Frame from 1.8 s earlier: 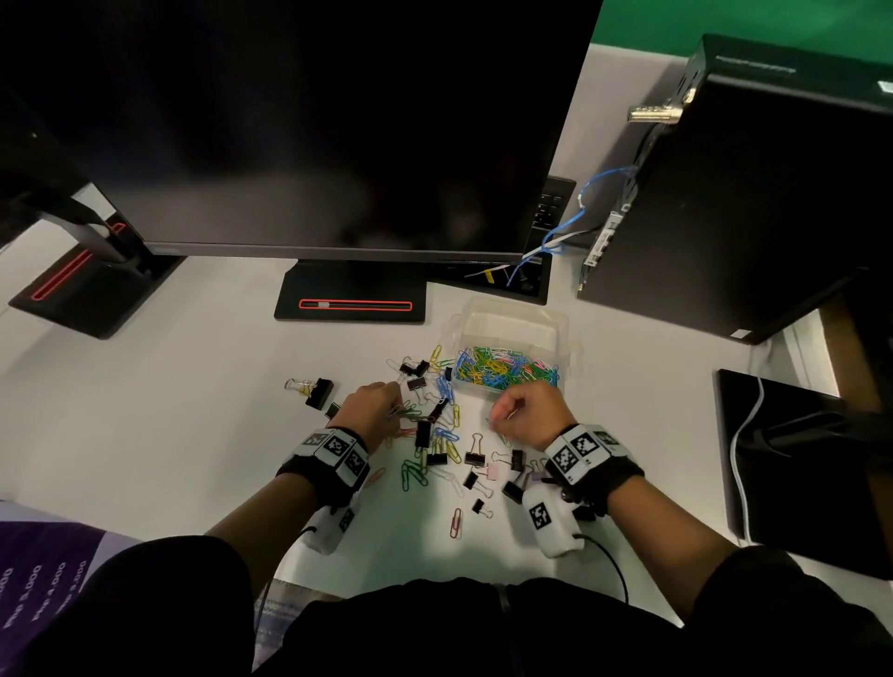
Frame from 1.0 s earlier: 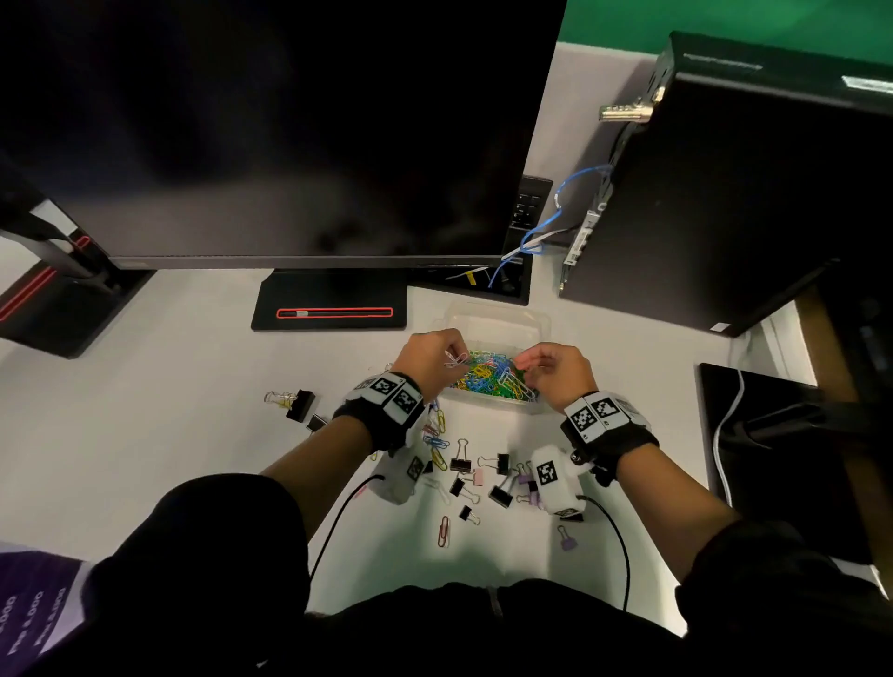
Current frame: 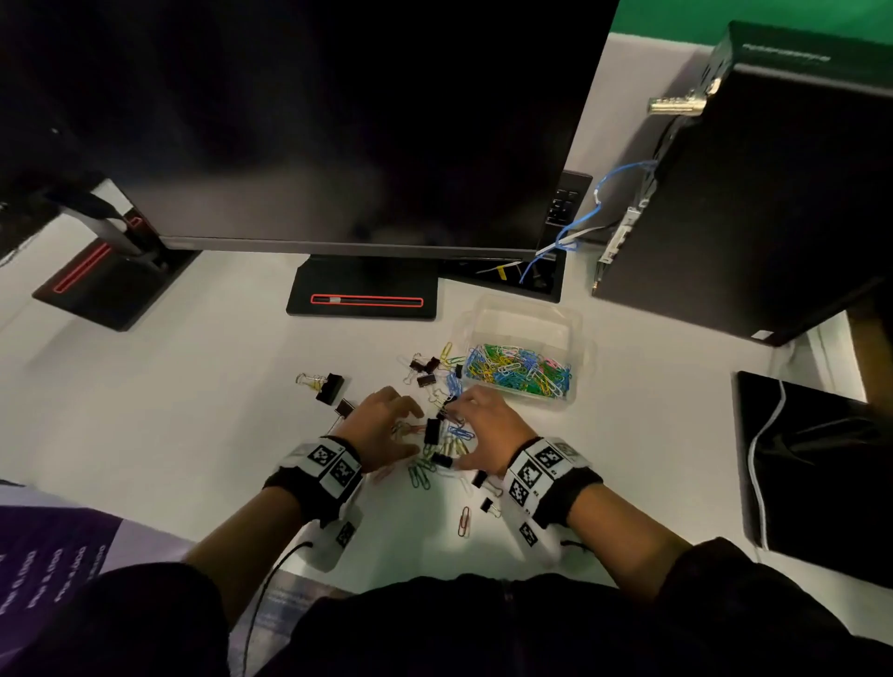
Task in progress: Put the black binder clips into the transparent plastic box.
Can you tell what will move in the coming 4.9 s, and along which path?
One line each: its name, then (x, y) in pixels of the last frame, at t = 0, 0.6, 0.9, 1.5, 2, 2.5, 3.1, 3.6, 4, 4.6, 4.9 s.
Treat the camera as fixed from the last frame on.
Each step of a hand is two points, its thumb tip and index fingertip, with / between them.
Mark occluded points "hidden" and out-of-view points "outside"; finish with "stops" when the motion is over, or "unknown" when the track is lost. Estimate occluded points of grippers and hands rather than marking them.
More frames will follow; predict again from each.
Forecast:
bunch of colored paper clips: (420, 475) (420, 475) (420, 475) (420, 475) (420, 475) (420, 475) (420, 475) (420, 475) (407, 461) (416, 468) (418, 466)
large black binder clip: (431, 431) (424, 431) (423, 430) (423, 429) (423, 428) (421, 429) (420, 416) (398, 388) (346, 417) hidden hidden
left hand: (418, 446)/(421, 414) (433, 449)/(425, 414) (440, 470)/(453, 444) (432, 431)/(434, 417) (390, 411)/(395, 392) (406, 435)/(423, 417) (413, 419)/(416, 402) (384, 392)/(395, 382) (334, 421)/(339, 412) (385, 477)/(384, 430) (407, 481)/(404, 437)
right hand: (451, 462)/(448, 410) (455, 457)/(446, 412) (457, 450)/(454, 435) (515, 406)/(503, 394) (548, 362)/(529, 364) (558, 367)/(538, 352) (456, 452)/(447, 437) (445, 451)/(441, 424) (415, 456)/(394, 427) (449, 447)/(428, 429) (456, 493)/(436, 445)

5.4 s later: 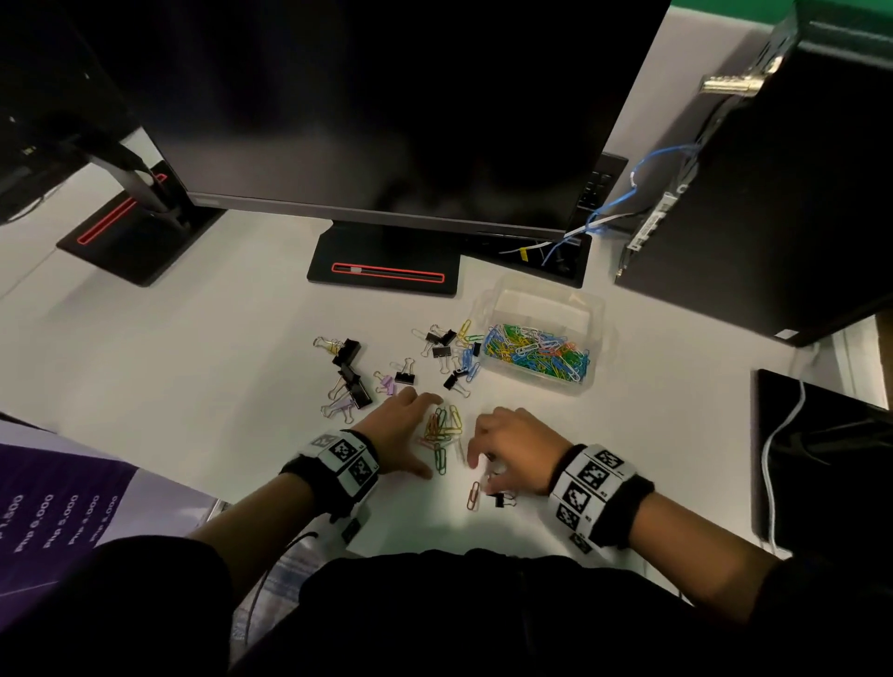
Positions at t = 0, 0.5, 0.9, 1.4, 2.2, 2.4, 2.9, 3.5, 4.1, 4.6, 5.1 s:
red paper clip: (473, 496) (465, 465) hidden hidden hidden hidden hidden hidden hidden hidden hidden
bunch of colored paper clips: (442, 431) (447, 435) (450, 435) (445, 441) (549, 346) hidden hidden hidden hidden hidden hidden
bunch of green and yellow paper clips: hidden hidden hidden hidden (475, 445) (475, 445) (473, 446) (472, 454) (544, 375) (552, 361) hidden
left hand: (436, 474)/(440, 398) (445, 461)/(453, 405) (444, 456)/(446, 401) (433, 457)/(430, 423) (459, 441)/(455, 431) (459, 439)/(455, 430) (456, 433)/(449, 433) (454, 431)/(452, 428) (463, 444)/(464, 442) (456, 444)/(460, 444) (532, 366)/(532, 370)
right hand: (482, 485)/(470, 463) (472, 462)/(475, 463) (457, 450)/(456, 415) (445, 448)/(449, 433) (549, 355)/(550, 348) (552, 341)/(555, 336) (471, 470)/(470, 413) (478, 462)/(479, 455) (538, 381)/(538, 376) (543, 378)/(551, 364) (556, 399)/(547, 397)

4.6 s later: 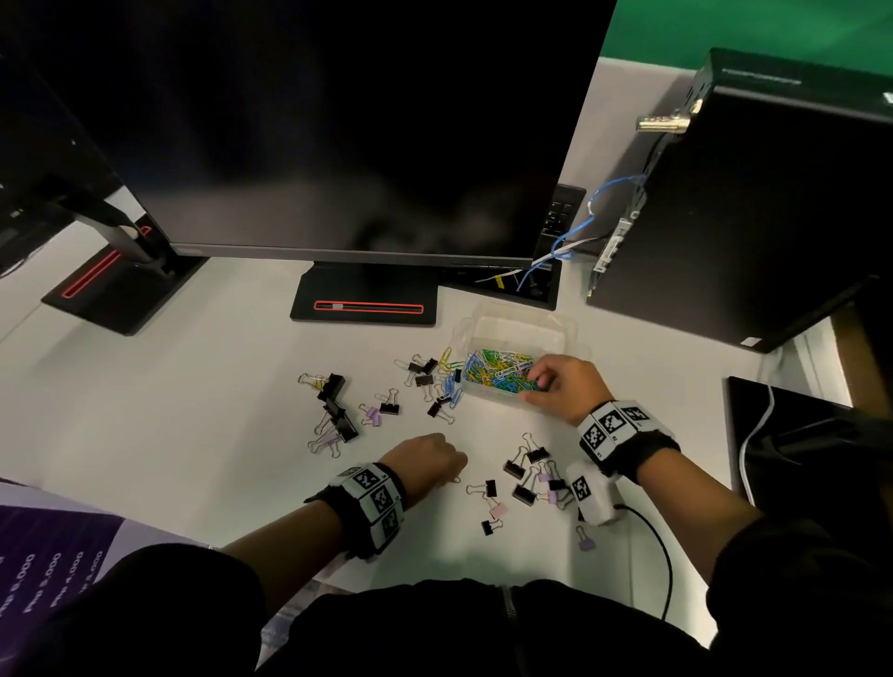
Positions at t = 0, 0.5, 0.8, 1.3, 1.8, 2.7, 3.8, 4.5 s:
bunch of blue paper clips: (452, 391) (452, 391) (452, 391) (452, 391) (447, 399) (435, 408) (525, 379) hidden
left hand: (442, 470)/(446, 470) (510, 388)/(510, 392) (517, 377)/(531, 365) (418, 366)/(438, 364) (439, 408)/(449, 387) (400, 430)/(417, 423) (426, 411)/(431, 412) (469, 357)/(475, 353)
right hand: (522, 399)/(530, 385) (536, 419)/(528, 418) (538, 418)/(535, 413) (524, 397)/(523, 395) (521, 402)/(516, 404) (460, 428)/(436, 411) (529, 387)/(522, 375) (476, 444)/(473, 431)

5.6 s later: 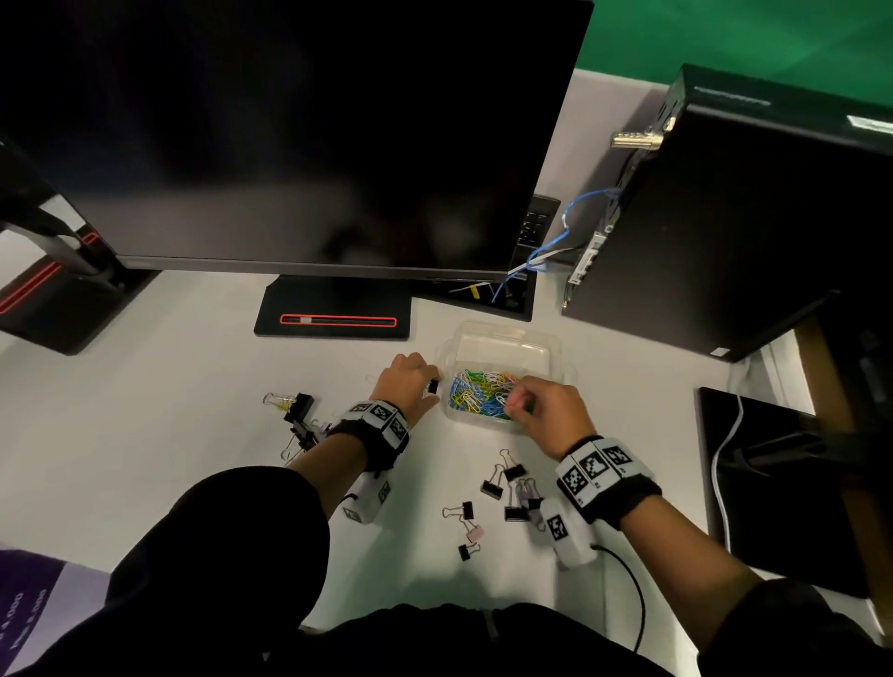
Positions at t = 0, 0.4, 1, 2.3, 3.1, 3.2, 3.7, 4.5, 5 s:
small black binder clip: (433, 387) (402, 375) hidden hidden hidden hidden hidden hidden hidden
left hand: (437, 392)/(437, 372) (409, 375)/(403, 365) (428, 394)/(426, 362) (391, 406)/(407, 398) (363, 388)/(383, 387) (372, 380)/(391, 380) (463, 384)/(481, 385) (357, 397)/(372, 392) (343, 441)/(334, 411)
right hand: (507, 410)/(506, 408) (491, 419)/(486, 408) (473, 448)/(464, 440) (429, 446)/(419, 424) (407, 472)/(407, 444) (398, 489)/(404, 463) (466, 470)/(454, 479) (467, 414)/(454, 412) (365, 463)/(346, 445)

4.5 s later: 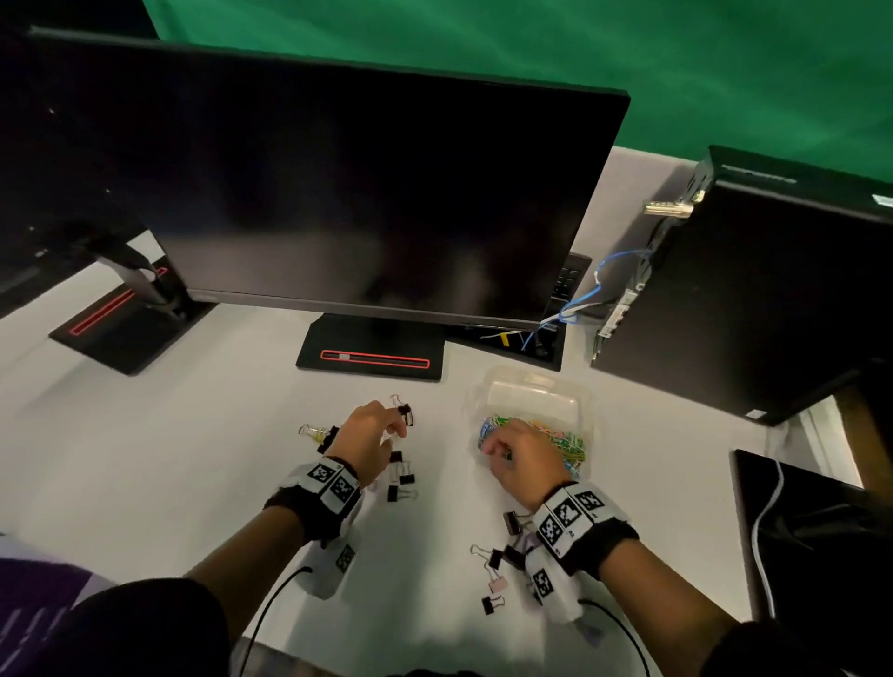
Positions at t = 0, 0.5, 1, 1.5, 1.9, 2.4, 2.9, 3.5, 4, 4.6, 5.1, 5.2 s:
black binder clip with gold handles: (328, 438) (328, 438) (328, 438) (328, 438) (329, 435) (328, 442) (402, 467) (420, 469) (447, 510) (459, 535) stops
bunch of black binder clips: hidden hidden hidden hidden hidden hidden (526, 550) (526, 550) (521, 531) (501, 541) (484, 545) (493, 543)
left hand: (389, 434)/(404, 430) (372, 477)/(365, 446) (362, 490)/(360, 454) (367, 466)/(362, 453) (325, 447)/(328, 438) (319, 459)/(312, 431) (388, 472)/(394, 457) (406, 431)/(402, 389) (444, 482)/(452, 442) (412, 511)/(398, 424) (433, 483)/(435, 443) (439, 475)/(444, 452)
right hand: (496, 459)/(483, 455) (392, 501)/(375, 481) (394, 480)/(388, 457) (404, 470)/(405, 459) (375, 462)/(360, 450) (395, 469)/(398, 469) (546, 434)/(544, 443) (574, 593)/(583, 539) (502, 579)/(532, 486) (503, 613)/(529, 495) (490, 509)/(485, 483) (479, 496)/(468, 476)

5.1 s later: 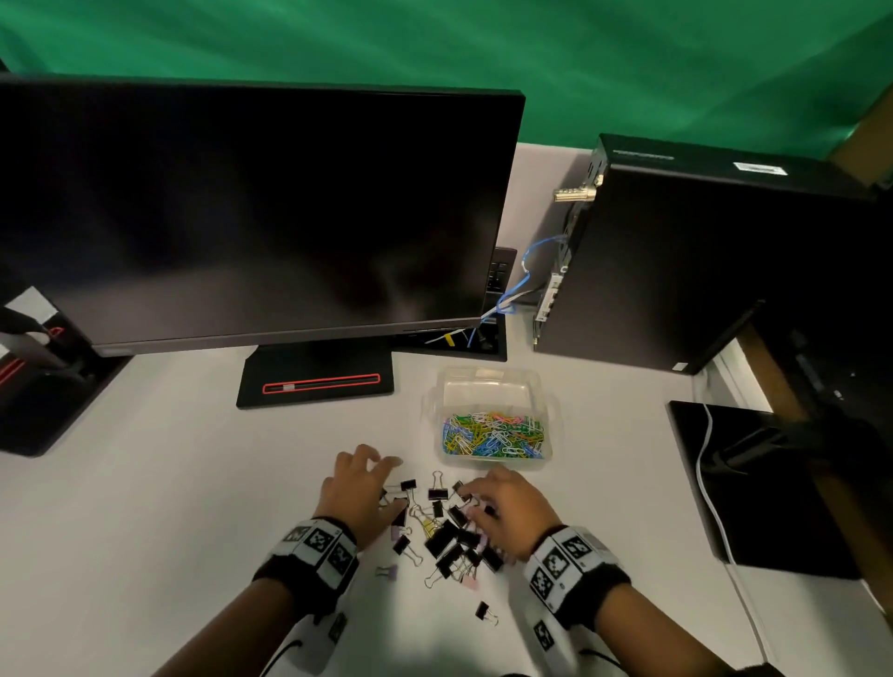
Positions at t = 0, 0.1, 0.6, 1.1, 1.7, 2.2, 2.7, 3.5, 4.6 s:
black binder clip with gold handles: (441, 536) (441, 536) (441, 536) (441, 536) (441, 536) (441, 536) (441, 536) (441, 536) (461, 541)
bunch of black binder clips: (466, 542) (474, 537) (474, 537) (474, 537) (474, 537) (474, 537) (474, 537) (489, 548) (473, 542)
left hand: (405, 495)/(399, 454) (410, 486)/(410, 462) (410, 490)/(415, 477) (396, 459)/(398, 452) (404, 481)/(414, 464) (417, 489)/(419, 480) (470, 432)/(482, 434) (397, 498)/(375, 460) (451, 579)/(442, 508)
right hand: (465, 507)/(456, 483) (453, 497)/(438, 480) (435, 496)/(433, 485) (516, 519)/(522, 505) (444, 487)/(439, 479) (465, 503)/(465, 493) (525, 428)/(514, 429) (520, 535)/(490, 491) (472, 581)/(459, 510)

